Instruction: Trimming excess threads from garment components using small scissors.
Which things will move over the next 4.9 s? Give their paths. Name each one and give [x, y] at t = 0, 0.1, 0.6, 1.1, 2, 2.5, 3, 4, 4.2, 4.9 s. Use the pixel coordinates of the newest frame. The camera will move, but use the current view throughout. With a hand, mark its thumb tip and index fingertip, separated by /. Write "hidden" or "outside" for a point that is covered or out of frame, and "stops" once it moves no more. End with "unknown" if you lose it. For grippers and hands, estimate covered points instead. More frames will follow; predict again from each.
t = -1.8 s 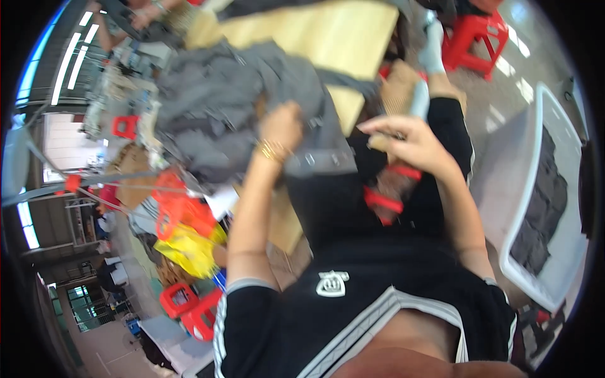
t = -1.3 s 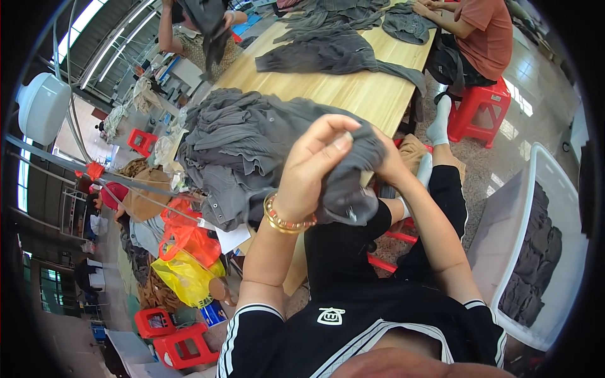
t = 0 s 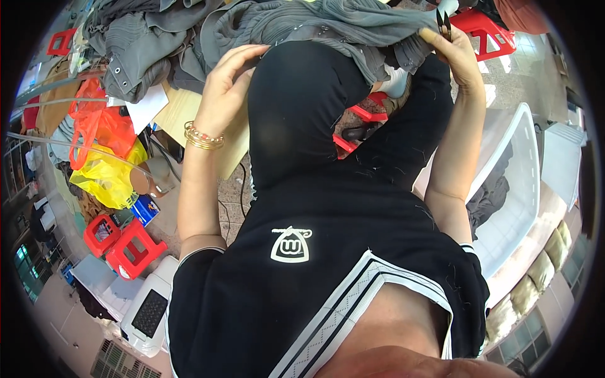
gray ribbed garment with metal hooks: [326, 26] [324, 13] [307, 14] [315, 10] [335, 68] [309, 79] [313, 82] [299, 84] [299, 83] [291, 74]
small metal thread snips: [443, 26] [445, 2] [371, 44] [351, 42] [482, 120] [430, 98] [400, 109] [350, 99] [347, 101] [312, 117]
left hand: [255, 69]/[265, 47] [255, 62]/[261, 39] [242, 49]/[246, 43] [262, 59]/[276, 45] [255, 109]/[265, 103] [265, 118]/[248, 100] [272, 104]/[273, 88] [276, 105]/[270, 92] [274, 105]/[269, 95] [273, 116]/[254, 95]
right hand: [424, 31]/[420, 26] [421, 13]/[419, 4] [348, 54]/[349, 32] [336, 49]/[334, 43] [457, 125]/[455, 116] [405, 110]/[398, 98] [370, 113]/[358, 97] [333, 113]/[332, 83] [331, 112]/[328, 83] [302, 107]/[287, 87]

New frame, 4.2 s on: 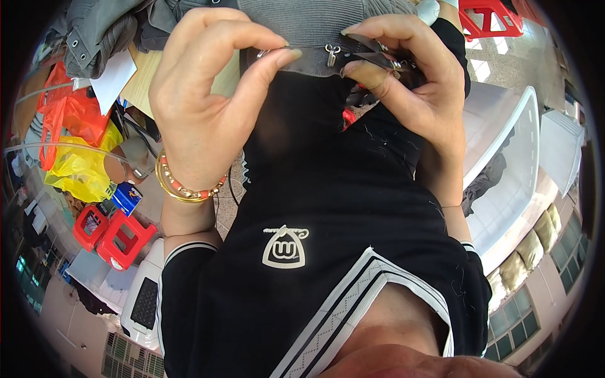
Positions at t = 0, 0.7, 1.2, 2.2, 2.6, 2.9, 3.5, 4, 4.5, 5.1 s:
gray ribbed garment with metal hooks: [317, 28] [306, 15] [305, 19] [287, 26] [277, 26] [313, 30] [303, 30] [306, 20] [285, 21] [267, 20]
small metal thread snips: [380, 57] [335, 74] [399, 29] [323, 48] [374, 35] [428, 29] [388, 46] [378, 43] [338, 25] [323, 26]
left hand: [279, 56]/[274, 40] [276, 72]/[250, 41] [287, 55]/[278, 25] [269, 70]/[264, 60] [264, 69]/[259, 58] [246, 43]/[201, 2] [215, 28]/[231, 9] [259, 28]/[250, 9] [248, 27]/[247, 18] [217, 36]/[215, 31]
right hand: [355, 70]/[356, 32] [318, 61]/[301, 30] [335, 41]/[334, 29] [341, 75]/[317, 12] [333, 76]/[309, 26] [381, 36]/outside [378, 63]/[369, 19] [367, 64]/[362, 21] [341, 59]/outside [337, 54]/outside

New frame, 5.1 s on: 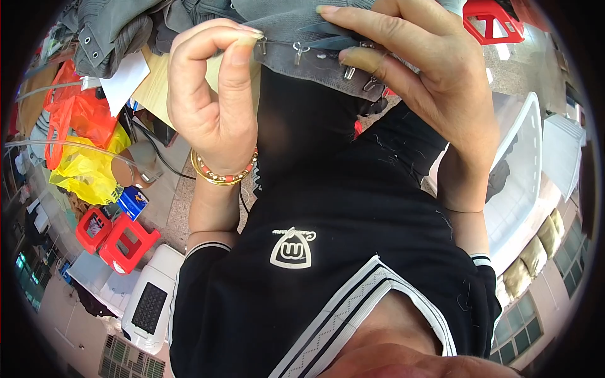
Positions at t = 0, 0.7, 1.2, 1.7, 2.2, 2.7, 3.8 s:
gray ribbed garment with metal hooks: [293, 28] [300, 34] [317, 35] [314, 31] [302, 32] [294, 31] [325, 47]
small metal thread snips: [348, 38] [345, 37] [384, 44] [375, 43] [353, 60] [342, 54] [407, 83]
left hand: [244, 41]/[242, 36] [244, 54]/[236, 32] [302, 76]/[311, 54] [298, 68]/[301, 40] [309, 79]/[317, 68] [319, 80]/[324, 70] [312, 98]/[327, 91]
right hand: [359, 66]/[339, 11] [357, 58]/[345, 17] [388, 72]/[382, 12] [385, 71]/[374, 17] [372, 86]/[353, 29] [361, 75]/[339, 23] [399, 107]/[400, 53]

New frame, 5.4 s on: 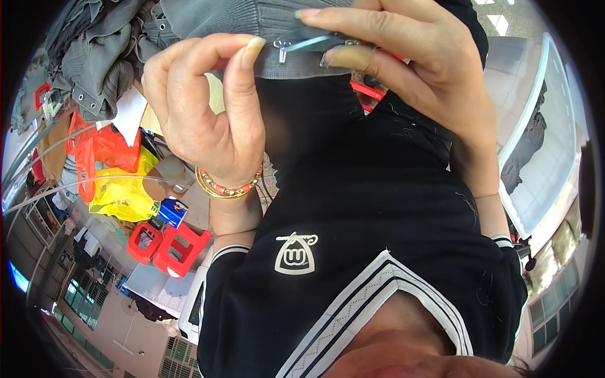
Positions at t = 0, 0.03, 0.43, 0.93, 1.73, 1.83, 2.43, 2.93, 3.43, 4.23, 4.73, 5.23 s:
gray ribbed garment with metal hooks: [265, 24] [263, 25] [266, 23] [263, 20] [292, 33] [281, 37] [266, 22] [259, 19] [263, 18] [243, 19] stops
small metal thread snips: [331, 41] [327, 43] [332, 40] [310, 47] hidden hidden hidden outside outside outside [314, 4] [304, 19]
left hand: [246, 42]/[241, 40] [245, 43]/[241, 41] [251, 41]/[243, 36] [261, 40]/[253, 32] [191, 34]/[189, 26] [186, 40]/[183, 37] [201, 48]/[177, 38] [230, 57]/[214, 36] [227, 54]/[221, 39] [215, 62]/[202, 44] [237, 66]/[218, 42] [231, 64]/[222, 55]
right hand: [346, 68]/[310, 9] [344, 68]/[308, 9] [348, 64]/[311, 6] [338, 69]/[310, 19] outside outside outside outside [325, 14]/outside [319, 34]/outside [317, 39]/outside [327, 37]/outside

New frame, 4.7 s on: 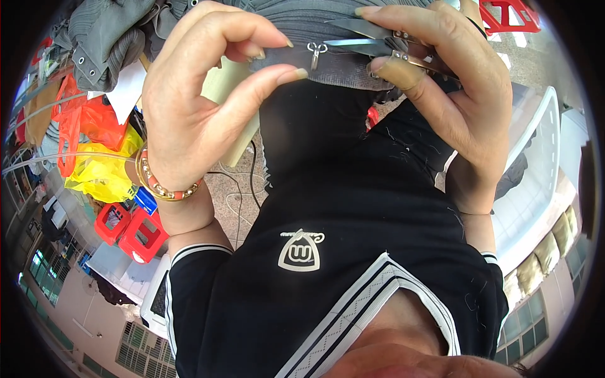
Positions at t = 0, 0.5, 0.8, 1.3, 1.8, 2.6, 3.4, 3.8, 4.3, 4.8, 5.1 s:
gray ribbed garment with metal hooks: [312, 33] [315, 33] [311, 30] [326, 31] [355, 33] [371, 26] [331, 34] [356, 39] [340, 26] [329, 24] [316, 24]
small metal thread snips: [388, 43] [371, 51] [363, 53] [385, 37] [436, 55] [396, 59] [424, 45] [437, 39] [392, 57] [372, 58] [370, 58]
left hand: [281, 72]/[275, 41] [277, 68]/[273, 56] [275, 69]/[271, 53] [304, 143]/[292, 104] [298, 43]/[319, 26] [344, 54]/[335, 37] [225, 35]/[220, 26] [290, 43]/[305, 14] [315, 44]/[305, 30] [299, 52]/[286, 28] [290, 48]/[296, 26]
right hand: [378, 76]/[376, 14] [383, 75]/[367, 23] [376, 80]/[364, 29] [399, 66]/[399, 15] [425, 77]/[428, 27] [405, 84]/[402, 37] [443, 49]/[443, 16] [446, 67]/[456, 31] [398, 89]/[391, 22] [387, 81]/[382, 30] [387, 83]/[383, 31]

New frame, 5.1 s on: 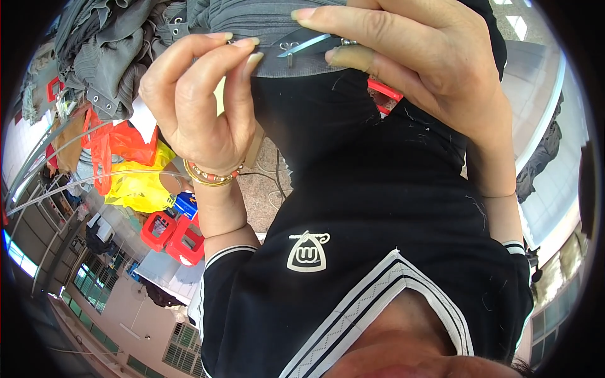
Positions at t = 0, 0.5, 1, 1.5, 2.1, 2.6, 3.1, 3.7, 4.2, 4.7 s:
gray ribbed garment with metal hooks: [265, 26] [275, 25] [313, 15] [327, 8] [315, 11] [327, 9] [305, 23] [291, 32] [289, 29] [268, 25]
small metal thread snips: [320, 42] [306, 36] [413, 19] [397, 39] [384, 45] [361, 41] [373, 22] [387, 1] [361, 20] [318, 39]
left hand: [255, 54]/[245, 36] [250, 41]/[243, 16] [290, 50]/[299, 23] [324, 46]/[317, 38] [302, 44]/[300, 34] [317, 34]/[313, 26] [184, 24]/[193, 7] [201, 37]/[198, 25] [258, 48]/[247, 34] [258, 46]/[250, 38]
right hand: [351, 61]/[320, 10] [349, 52]/[319, 10] [397, 41]/outside [404, 64]/[393, 9] [387, 65]/[376, 13] [371, 51]/[359, 13] [379, 22]/outside [367, 25]/outside [353, 51]/outside [344, 68]/[296, 5]

